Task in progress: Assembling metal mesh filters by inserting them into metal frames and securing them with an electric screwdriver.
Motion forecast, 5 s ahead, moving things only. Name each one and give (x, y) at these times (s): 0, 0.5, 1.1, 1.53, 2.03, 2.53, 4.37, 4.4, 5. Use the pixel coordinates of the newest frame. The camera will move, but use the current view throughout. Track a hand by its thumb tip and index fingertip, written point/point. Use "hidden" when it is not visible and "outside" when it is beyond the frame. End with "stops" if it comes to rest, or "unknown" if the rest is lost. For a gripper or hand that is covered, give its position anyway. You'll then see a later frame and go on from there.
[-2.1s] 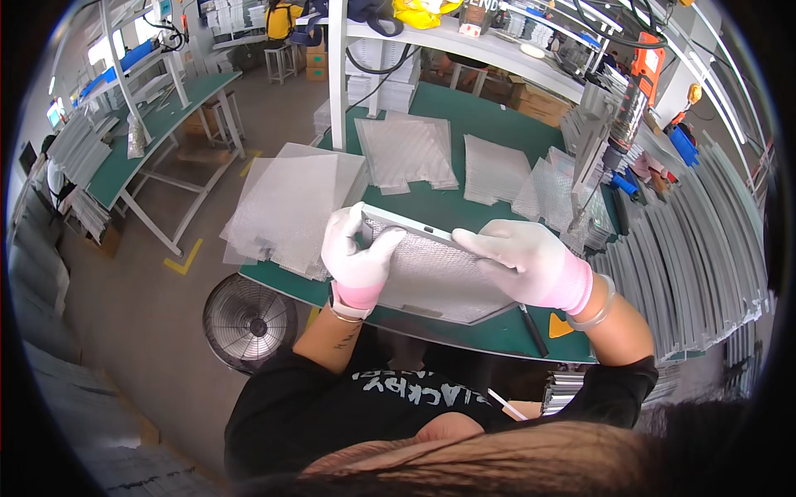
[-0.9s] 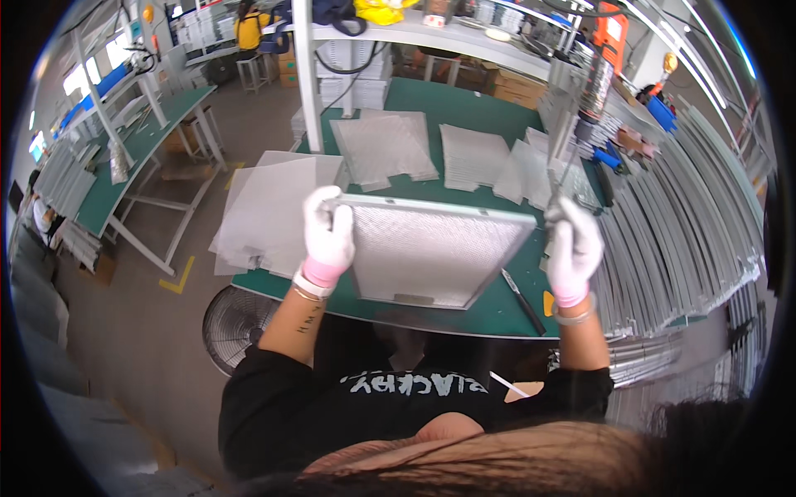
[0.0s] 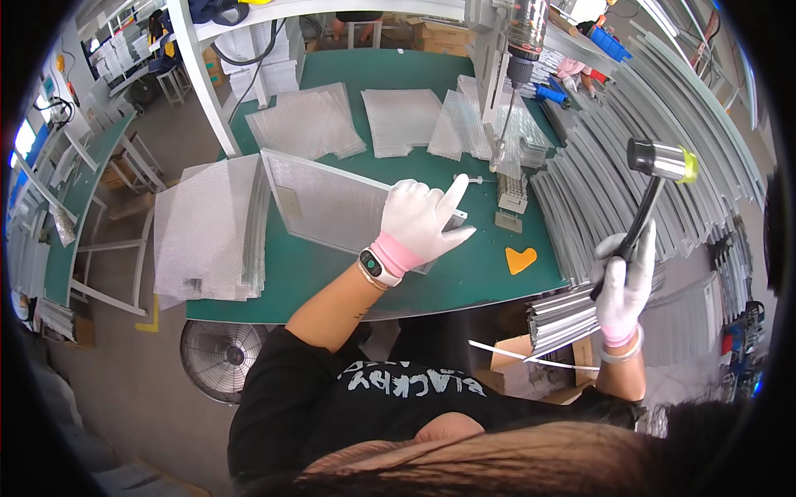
framed metal mesh filter: (352, 209) (354, 207) (343, 212) (348, 214) (351, 208) (348, 205) (341, 226) (338, 229) (372, 308)
mallet with yellow-green tip: (644, 211) (546, 226) (585, 192) (483, 245) (479, 259) stops
orange electric screwdriver with screw feeder: (527, 25) (527, 25) (527, 25) (527, 25) (528, 41) (532, 76) (564, 68) (573, 73) (575, 72)
left hand: (466, 229)/(463, 175) (465, 229)/(462, 173) (460, 229)/(458, 175) (465, 230)/(452, 207) (463, 219)/(442, 224) (463, 214)/(466, 204) (448, 255)/(437, 252) (446, 268)/(430, 268) (353, 324)/(347, 311)
right hand: (604, 261)/(634, 214) (546, 278)/(551, 235) (568, 260)/(582, 217) (498, 270)/(498, 241) (525, 5)/outside (561, 32)/(541, 35) (607, 28)/(587, 2) (625, 35)/(611, 1) (632, 36)/outside

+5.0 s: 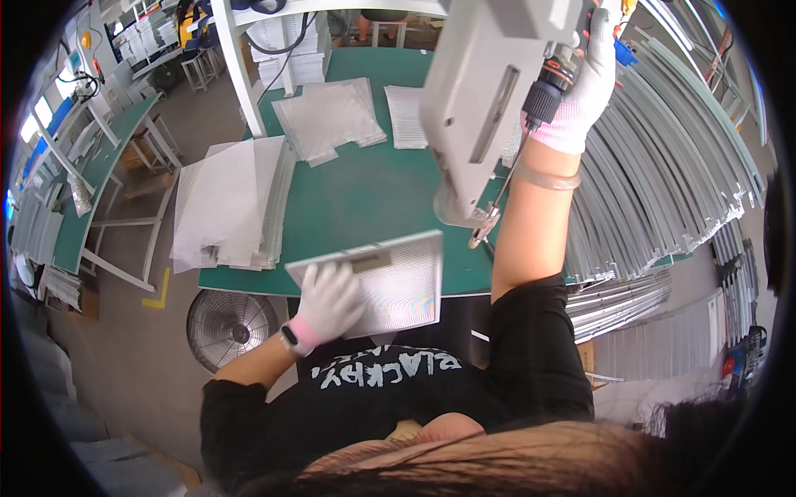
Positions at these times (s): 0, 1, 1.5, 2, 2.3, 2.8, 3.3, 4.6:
framed metal mesh filter: (379, 286) (419, 313) (422, 314) (426, 322) (426, 320) (404, 304) (418, 302) hidden
orange electric screwdriver with screw feeder: (562, 60) (483, 147) (454, 169) (452, 182) (454, 175) (556, 37) (533, 18) (533, 18)
left hand: (361, 300)/(355, 287) (406, 303)/(396, 293) (412, 304)/(410, 288) (420, 310)/(418, 293) (419, 307)/(418, 287) (396, 277)/(387, 262) (415, 280)/(402, 252) (219, 235)/(218, 225)
right hand: (613, 27)/outside (489, 149)/(470, 122) (452, 194)/(433, 138) (454, 215)/(411, 170) (462, 203)/(413, 152) (566, 35)/(547, 17) (462, 299)/(437, 242) unknown

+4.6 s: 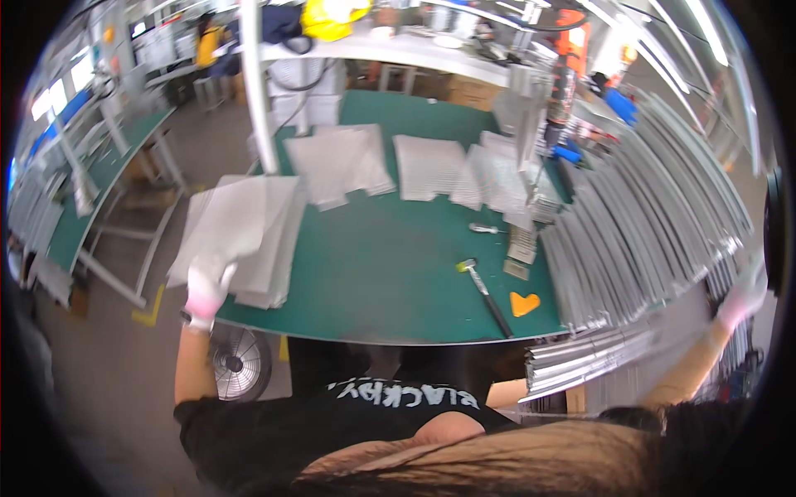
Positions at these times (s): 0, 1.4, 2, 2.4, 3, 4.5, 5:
notched metal mesh sheet: (228, 230) (378, 286) (379, 286) hidden hidden hidden hidden
notched metal mesh sheet: hidden (380, 261) (377, 281) stops
left hand: (232, 264)/(233, 255) (336, 271)/(326, 248) (341, 285)/(327, 260) stops
right hand: (757, 262)/(761, 246) (430, 295)/(449, 264) (421, 305)/(433, 281) (420, 306)/(429, 284) (422, 294)/(429, 278) (406, 197)/(424, 190) (404, 194)/(424, 187)

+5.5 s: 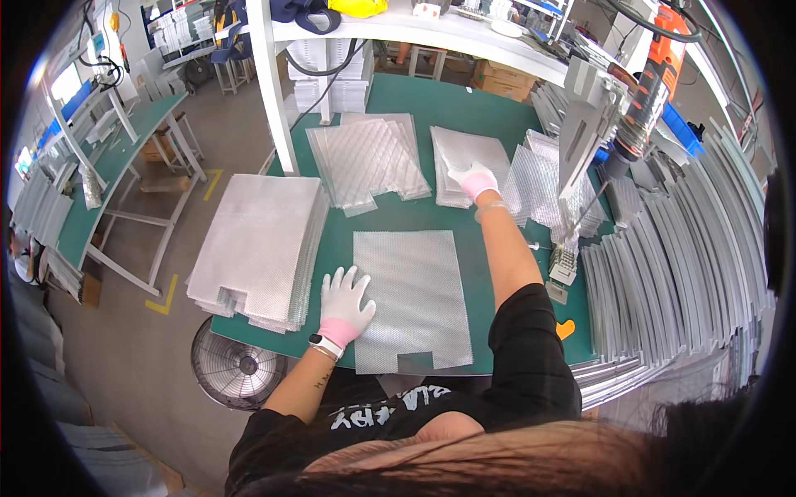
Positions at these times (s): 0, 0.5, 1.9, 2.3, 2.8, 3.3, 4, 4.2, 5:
notched metal mesh sheet: (471, 159) (484, 133) (340, 189) (325, 212) (304, 243) (404, 285) (409, 300) stops
notched metal mesh sheet: (542, 189) (542, 189) (434, 227) (437, 222) (465, 168) (475, 181) stops
right hand: (449, 171)/(468, 172) (491, 142)/(498, 150) (455, 269)/(485, 243) (468, 258)/(494, 231) (506, 211)/(512, 197) (464, 329)/(489, 285) (453, 338)/(462, 310) (453, 336)/(462, 309) (383, 235)/(387, 226)

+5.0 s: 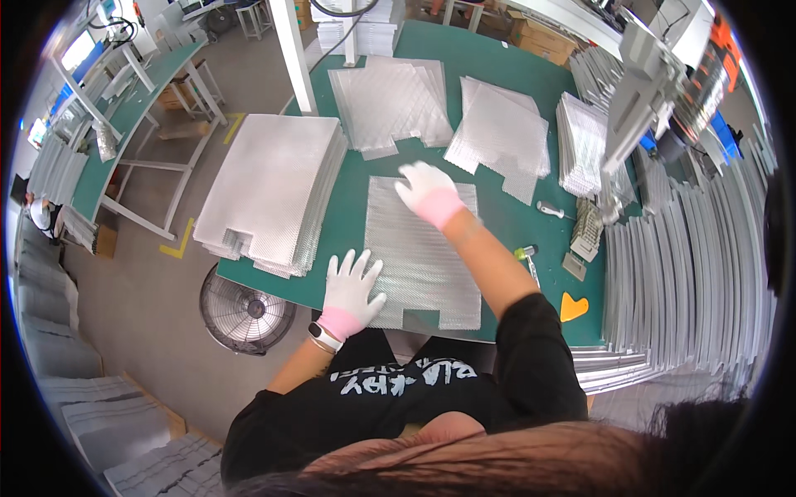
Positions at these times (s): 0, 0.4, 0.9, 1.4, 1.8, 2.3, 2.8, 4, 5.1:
notched metal mesh sheet: (501, 137) (501, 137) (501, 137) (501, 137) (469, 162) (464, 161) (493, 107) (587, 129) (580, 165)
notched metal mesh sheet: (389, 107) (382, 101) (394, 51) (316, 186) (327, 164) (331, 142) (361, 133) (354, 159) (429, 261)
left hand: (383, 295)/(378, 262) (384, 300)/(378, 266) (388, 298)/(381, 263) (348, 257)/(332, 221) (321, 219)/(321, 200) (324, 212)/(327, 190) (309, 207)/(305, 186) (288, 226)/(286, 203) (385, 301)/(371, 268)
right hand: (400, 182)/(405, 174) (357, 144)/(376, 134) (420, 64)/(414, 47) (356, 265)/(341, 251) (499, 206)/(528, 190) (507, 191)/(522, 178) (539, 162)/(541, 148) (607, 198)/(614, 189) (466, 303)/(486, 271)

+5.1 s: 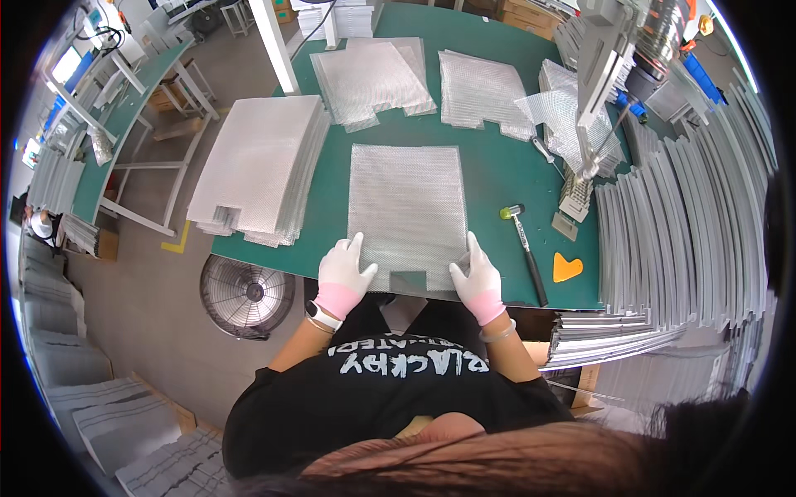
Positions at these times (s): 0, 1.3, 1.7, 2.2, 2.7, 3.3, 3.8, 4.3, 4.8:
notched metal mesh sheet: (560, 122) (560, 122) (567, 116) (440, 157) (407, 208) (410, 214) (404, 224) stops
small gray filter latch: (565, 226) (565, 226) (565, 226) (565, 226) (565, 226) (565, 226) (561, 219) (443, 287) (409, 308)
left hand: (374, 266)/(358, 234) (369, 263)/(357, 233) (371, 255)/(367, 229) (361, 243)/(349, 207) (371, 269)/(359, 239) (371, 268)/(357, 238) (370, 281)/(371, 253) (378, 302)/(388, 305) (380, 295)/(392, 302)
right hand: (455, 266)/(473, 232) (462, 255)/(468, 235) (585, 156)/(601, 147) (498, 241)/(503, 211) (458, 265)/(466, 239) (453, 264)/(462, 241) (561, 233)/(567, 219) (462, 295)/(466, 290) (420, 305)/(415, 310)

